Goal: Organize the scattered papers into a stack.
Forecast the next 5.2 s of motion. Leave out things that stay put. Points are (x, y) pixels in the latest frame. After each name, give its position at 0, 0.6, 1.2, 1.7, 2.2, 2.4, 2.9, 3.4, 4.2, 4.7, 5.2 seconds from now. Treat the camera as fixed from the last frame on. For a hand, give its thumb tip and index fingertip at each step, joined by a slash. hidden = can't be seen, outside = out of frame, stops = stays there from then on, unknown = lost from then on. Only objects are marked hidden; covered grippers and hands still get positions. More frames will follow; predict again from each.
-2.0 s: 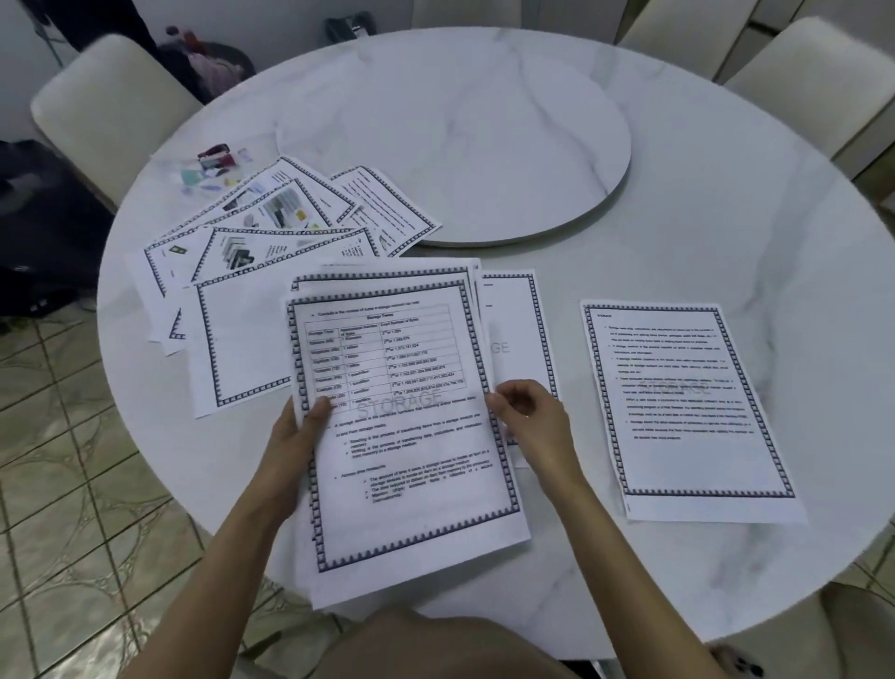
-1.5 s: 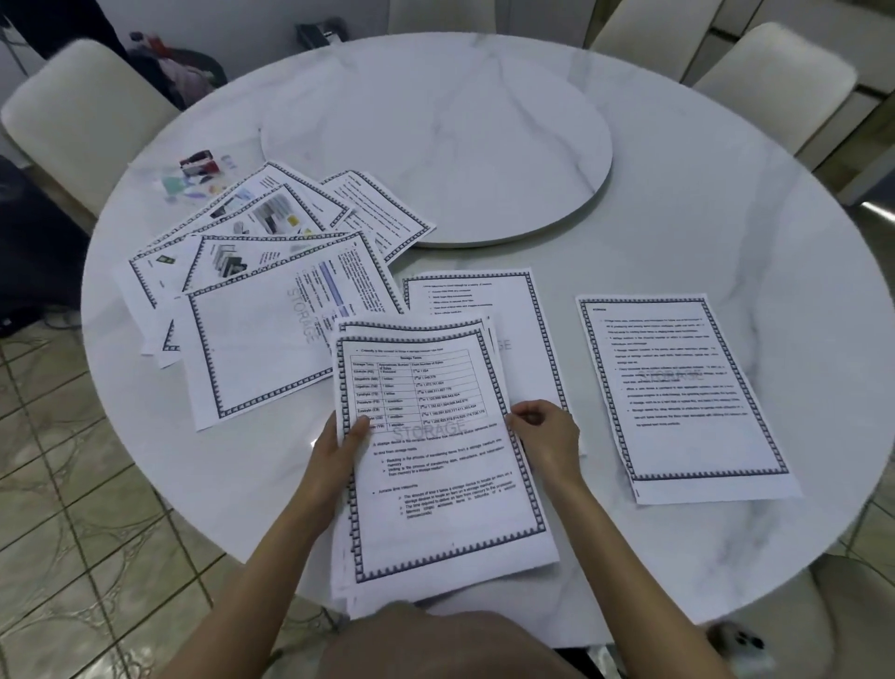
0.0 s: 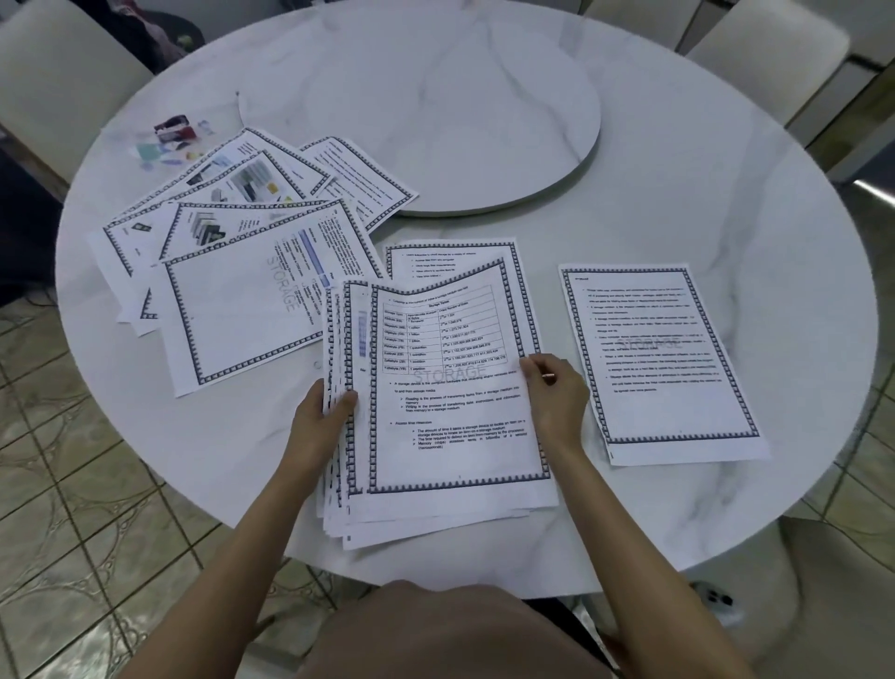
stack of printed papers: (427, 406) (429, 385) (422, 366) (437, 366) (420, 374) (416, 378) (363, 376) (297, 342) (363, 336) (408, 362) (410, 384)
sheet with storage terms table: (450, 385) (647, 333) (654, 356) stops
sheet with hard disk diagram: hidden (436, 381) (431, 356) (445, 359) (431, 362) (431, 364) (473, 325) (487, 332) (525, 322) stops
hard disk text sheet with two-column list: hidden hidden hidden hidden hidden hidden (368, 381) (306, 344) (369, 336) (415, 362) (423, 381)
left hand: (350, 388)/(351, 373) (355, 384)/(349, 363) (348, 369)/(343, 345) (354, 375)/(353, 349) (339, 382)/(333, 358) (336, 383)/(331, 362) (293, 374)/(287, 353) (197, 357)/(191, 335) (262, 345)/(262, 319) (322, 359)/(322, 340) (324, 380)/(324, 365)
right hand: (525, 359)/(521, 360) (728, 320)/(721, 319) (717, 329)/(720, 323) (500, 345)/(512, 346) (489, 345)/(507, 361) (492, 344)/(504, 361) (549, 310)/(548, 308) (559, 321)/(561, 315) (456, 317)/(462, 315) (481, 341)/(487, 354) (487, 349)/(485, 354)

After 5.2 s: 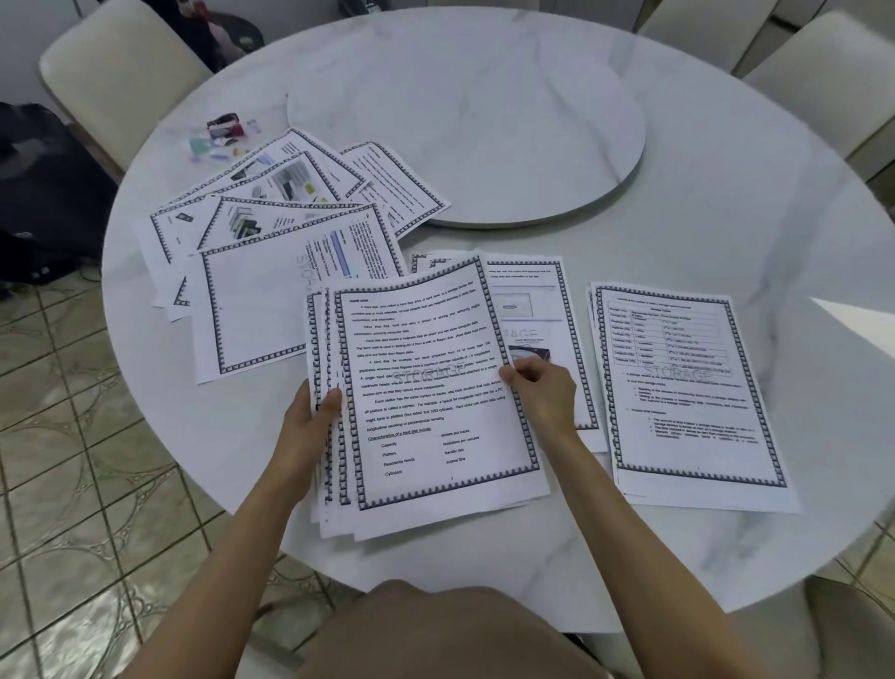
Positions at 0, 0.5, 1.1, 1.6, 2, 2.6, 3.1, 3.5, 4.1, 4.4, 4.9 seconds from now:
stack of printed papers: (422, 395) (412, 406) (405, 369) (448, 355) (459, 359) (427, 352) (334, 346) (309, 331) (341, 315) (386, 323) (420, 328)
hard disk text sheet with two-column list: (436, 392) (465, 368) (678, 371) (689, 391) stops
sheet with bulleted text: hidden hidden (432, 367) (499, 359) (512, 366) (459, 358) (493, 348) (501, 359) (533, 355) stops
sheet with numbered text: hidden hidden hidden hidden hidden hidden (334, 347) (313, 331) (345, 315) (390, 323) (425, 326)
left hand: (338, 383)/(340, 367) (335, 389)/(336, 373) (323, 365)/(323, 342) (362, 351)/(365, 333) (376, 356)/(377, 333) (329, 359)/(336, 335) (253, 351)/(253, 326) (216, 347)/(217, 323) (243, 330)/(248, 308) (295, 337)/(302, 317) (322, 334)/(336, 320)
right hand: (504, 366)/(502, 372) (532, 352)/(526, 368) (752, 366)/(743, 379) (777, 382)/(777, 370) (582, 374)/(575, 366) (520, 350)/(531, 376) (558, 332)/(555, 340) (564, 341)/(572, 326) (465, 318)/(450, 327) (464, 333)/(473, 344) (499, 333)/(517, 358)

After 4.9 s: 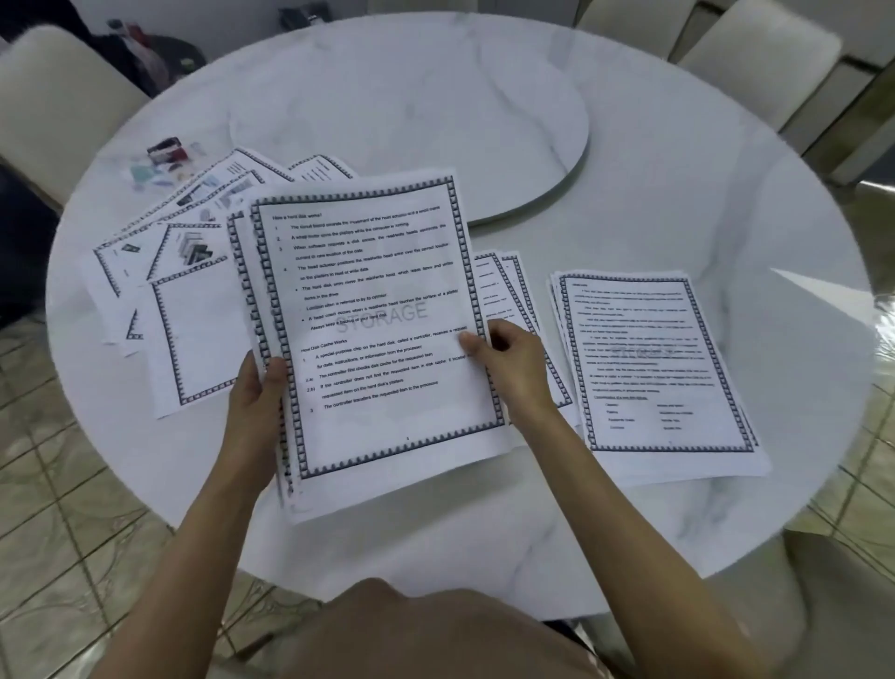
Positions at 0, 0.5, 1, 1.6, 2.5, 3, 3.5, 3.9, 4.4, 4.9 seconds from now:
stack of printed papers: (378, 336) (415, 333) (345, 349) (339, 344) (389, 325) (344, 324) (345, 318) (370, 317) (328, 326) hidden
sheet with numbered text: (382, 333) (424, 330) (468, 332) (494, 346) (522, 312) hidden hidden hidden hidden hidden
sheet with memory card pictures: hidden hidden (341, 349) (342, 348) (394, 325) (498, 326) (499, 350) (511, 327) hidden hidden
flash memory text sheet: hidden hidden hidden hidden hidden (348, 324) (349, 317) (377, 316) (438, 310) (514, 340)
cloud storage sheet with screenshots: hidden hidden hidden hidden hidden hidden hidden hidden (313, 328) (343, 320)
left hand: (279, 353)/(290, 337) (315, 348)/(330, 336) (291, 360)/(297, 337) (252, 370)/(257, 351) (297, 347)/(312, 332) (267, 348)/(280, 332) (255, 349)/(266, 331) (293, 348)/(288, 328) (270, 343)/(288, 331) (254, 350)/(271, 334)
right hand: (458, 333)/(478, 355) (501, 335)/(509, 348) (550, 323)/(546, 323) (524, 326)/(525, 318) (488, 321)/(485, 320) (574, 320)/(573, 313) (531, 322)/(532, 311) (452, 307)/(467, 323) (524, 289)/(522, 289) (575, 331)/(570, 331)

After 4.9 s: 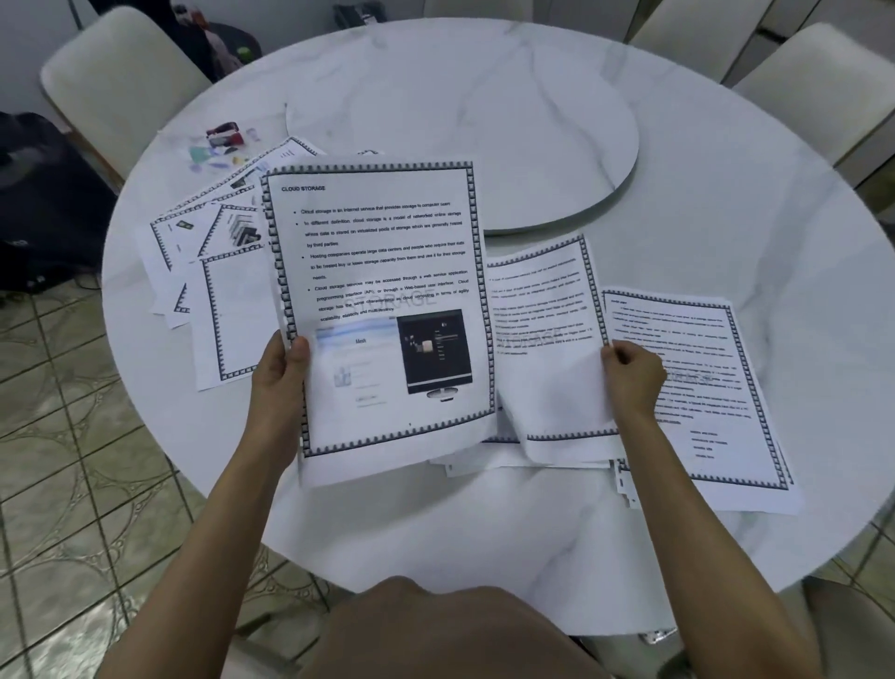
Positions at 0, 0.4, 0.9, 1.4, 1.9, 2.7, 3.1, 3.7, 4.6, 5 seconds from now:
stack of printed papers: hidden hidden hidden hidden hidden (481, 401) (501, 401) (522, 262) (479, 395) (468, 398)
flash memory text sheet: (548, 350) (543, 352) (529, 361) hidden hidden hidden hidden hidden hidden hidden
cloud storage sheet with screenshots: (389, 314) (391, 310) (372, 272) (484, 339) (506, 386) (484, 409) (498, 411) (509, 286) (481, 397) (470, 398)
left hand: (302, 334)/(319, 321) (305, 330)/(325, 319) (284, 311)/(304, 294) (398, 331)/(412, 322) (420, 358)/(405, 339) (425, 364)/(418, 355) (457, 373)/(461, 357) (433, 288)/(428, 259) (399, 374)/(412, 368) (386, 373)/(395, 353)
right hand: (612, 347)/(607, 347) (593, 340)/(602, 321) (562, 329)/(553, 320) (563, 328)/(554, 322) (589, 376)/(596, 352) (553, 388)/(562, 366) (563, 389)/(573, 392) (604, 298)/(598, 315) (560, 380)/(548, 381) (561, 373)/(551, 368)

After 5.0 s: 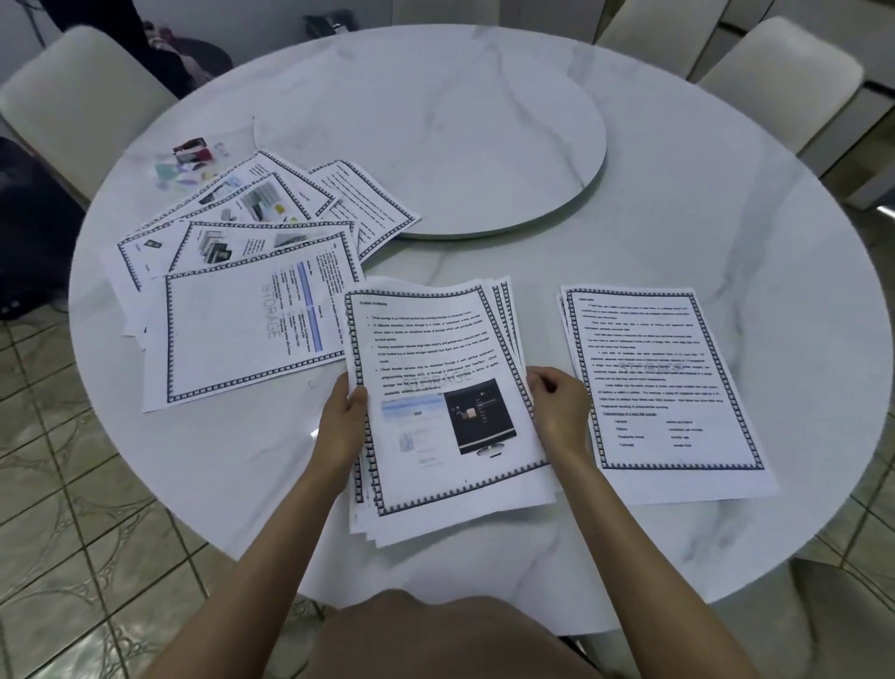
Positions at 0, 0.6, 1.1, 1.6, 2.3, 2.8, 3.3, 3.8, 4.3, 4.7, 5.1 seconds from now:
stack of printed papers: (445, 403) (423, 405) (383, 390) (313, 313) (343, 314) (355, 318) (382, 375) (374, 397) (188, 337) (200, 309) (209, 275)
sheet with memory card pictures: hidden hidden hidden hidden hidden hidden hidden (284, 381) (193, 337) (204, 309) (212, 275)
flash memory text sheet: hidden hidden (389, 387) (320, 312) (350, 313) (361, 318) (389, 371) (385, 364) (375, 370) (430, 372) (409, 356)
cloud storage sheet with screenshots: (447, 403) (431, 394) (522, 351) (487, 364) (455, 356) (481, 373) stops
left hand: (360, 384)/(369, 363) (335, 390)/(347, 374) (304, 363)/(306, 347) (253, 302)/(273, 277) (274, 298)/(294, 275) (289, 301)/(308, 278) (283, 358)/(301, 343) (273, 378)/(257, 364) (125, 328)/(139, 302) (121, 298)/(139, 268) (127, 266)/(144, 230)
right hand: (536, 373)/(527, 369) (505, 383)/(504, 400) (608, 363)/(603, 358) (558, 373)/(559, 376) (483, 402)/(490, 366) (489, 381)/(486, 368) (458, 372)/(462, 378) (458, 364)/(481, 392) (442, 372)/(445, 393) (507, 377)/(507, 400) (473, 358)/(463, 355)

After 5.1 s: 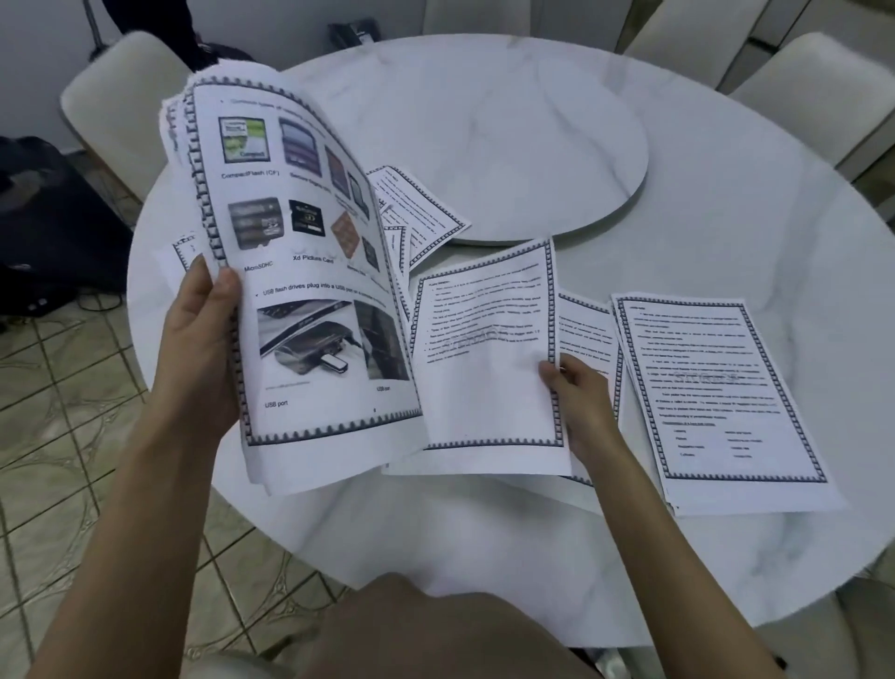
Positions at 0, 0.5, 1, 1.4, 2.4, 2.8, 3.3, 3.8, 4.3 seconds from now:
stack of printed papers: (308, 277) (314, 274) (344, 310) (415, 309) (440, 420) (440, 421) (441, 421) (439, 407) (448, 405)
sheet with memory card pictures: (310, 277) (317, 274) (347, 310) (418, 309) (444, 417) (445, 415) (445, 415) (447, 395) (457, 392)
flash memory text sheet: (482, 361) (445, 362) (329, 419) stops
left hand: (235, 268)/(252, 232) (226, 268)/(245, 230) (276, 295)/(293, 266) (331, 298)/(352, 277) (352, 403)/(331, 396) (364, 408)/(347, 407) (354, 414)/(355, 407) (358, 422)/(359, 410) (359, 420)/(355, 408)
right hand: (540, 364)/(530, 361) (485, 370)/(475, 363) (475, 386)/(464, 389) (505, 362)/(501, 367) (505, 395)/(515, 385) (512, 394)/(513, 397) (495, 403)/(501, 394) (507, 389)/(509, 392) (531, 377)/(526, 379)

